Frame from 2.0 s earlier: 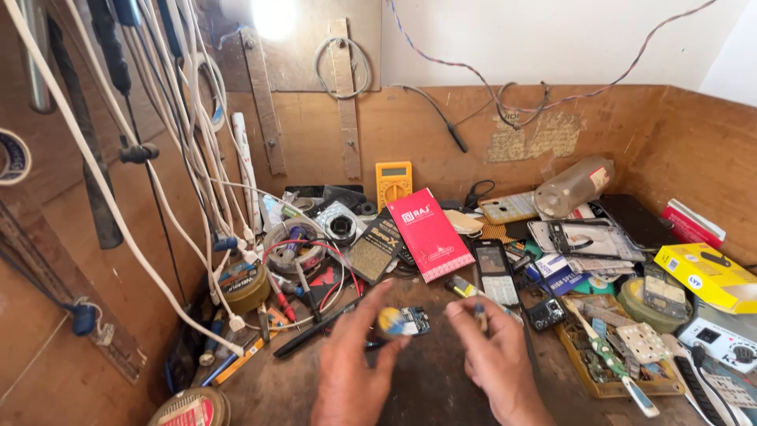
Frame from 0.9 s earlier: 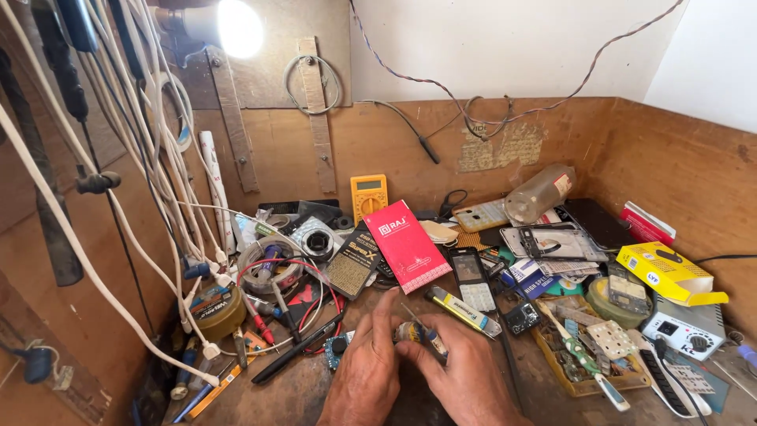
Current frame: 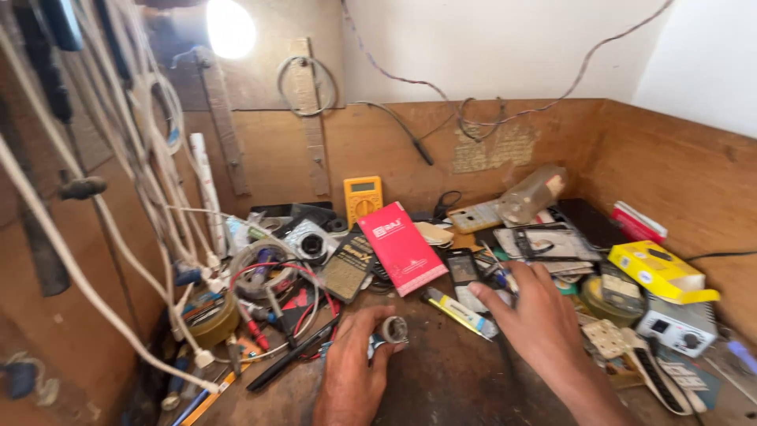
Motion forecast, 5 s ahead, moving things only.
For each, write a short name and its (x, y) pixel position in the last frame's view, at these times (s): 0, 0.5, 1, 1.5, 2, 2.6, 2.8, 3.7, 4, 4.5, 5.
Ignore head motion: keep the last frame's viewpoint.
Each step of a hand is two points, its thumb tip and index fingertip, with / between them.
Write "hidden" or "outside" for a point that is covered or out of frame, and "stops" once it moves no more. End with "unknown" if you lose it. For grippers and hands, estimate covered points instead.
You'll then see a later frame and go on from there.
small round flux jar: (394, 330) (381, 327) (385, 329) (386, 331) (386, 329) (385, 323) (374, 314) (372, 301) (367, 296) (367, 296) hidden
small round jar lid: (456, 315) (500, 299) stops
blue-handled screwdriver: (506, 277) (444, 343) (435, 346) (441, 352) (443, 353) (440, 344) (447, 339) (448, 336) (448, 338) (456, 341) (455, 352)
blue phone circuit board: (370, 344) (370, 344) (370, 344) (370, 344) (370, 344) (370, 344) (370, 344) (370, 344) (378, 338) (388, 343) (394, 348)
left hand: (394, 344)/(388, 309) (383, 338)/(378, 309) (382, 341)/(380, 309) (385, 340)/(382, 310) (380, 341)/(382, 313) (389, 338)/(381, 301) (383, 327)/(367, 300) (373, 328)/(370, 292) (390, 353)/(385, 313) (385, 323)/(383, 318) (397, 323)/(388, 332)
right hand: (480, 289)/(503, 268) (436, 353)/(430, 332) (420, 353)/(415, 333) (422, 357)/(417, 337) (423, 358)/(423, 343) (454, 348)/(446, 343) (463, 345)/(452, 343) (457, 340)/(456, 342) (457, 336)/(456, 347) (450, 343)/(454, 332) (446, 353)/(449, 341)

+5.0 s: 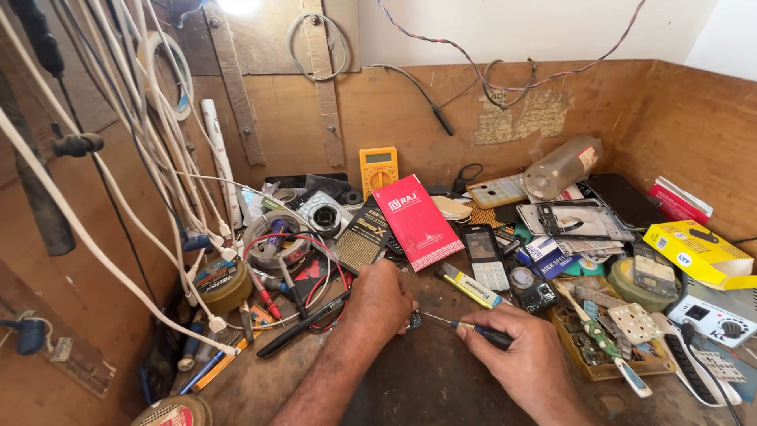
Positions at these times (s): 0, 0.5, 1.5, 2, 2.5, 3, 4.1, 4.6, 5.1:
blue-handled screwdriver: (471, 329) (468, 329) (469, 329) (469, 330) (467, 331) (465, 331) (491, 310) (495, 312) (498, 308)
blue phone circuit board: (408, 322) (406, 322) (407, 323) (405, 324) (406, 325) (406, 324) (390, 314) (379, 312) (420, 323)
left hand: (412, 298)/(403, 306) (411, 300)/(403, 296) (413, 302)/(404, 293) (411, 301)/(405, 300) (412, 302)/(404, 301) (413, 303)/(406, 306) (384, 340)/(372, 302) (371, 306)/(366, 289) (414, 301)/(403, 283)
right hand: (461, 330)/(465, 318) (455, 329)/(461, 317) (456, 330)/(462, 317) (457, 333)/(461, 318) (454, 331)/(459, 317) (455, 332)/(460, 318) (486, 314)/(489, 304) (488, 313)/(491, 303) (494, 307)/(499, 297)

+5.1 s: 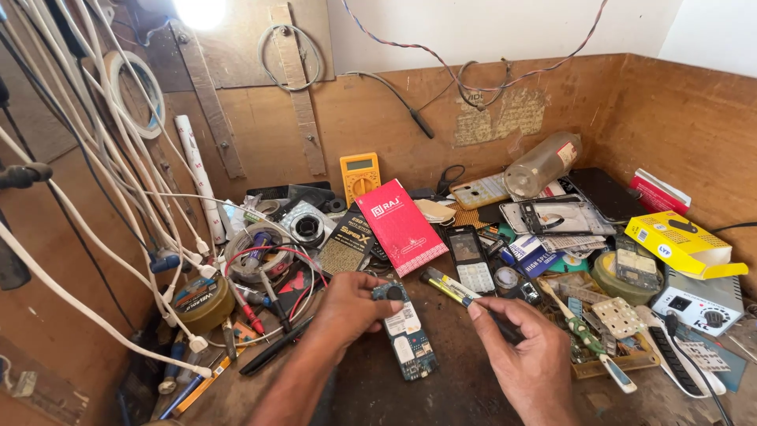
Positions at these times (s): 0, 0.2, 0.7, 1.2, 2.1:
blue-handled screwdriver: (481, 310) (484, 307) (478, 317) (475, 357) hidden
blue phone circuit board: (405, 330) (406, 324) (403, 321) (407, 317) (411, 306)
left hand: (398, 307)/(388, 289) (396, 303)/(381, 282) (392, 299)/(377, 280) (403, 329)/(394, 327) (521, 313)/(521, 307)
right hand: (477, 310)/(481, 299) (480, 307)/(482, 298) (468, 323)/(475, 305) (476, 361)/(481, 348) (508, 321)/(509, 318)

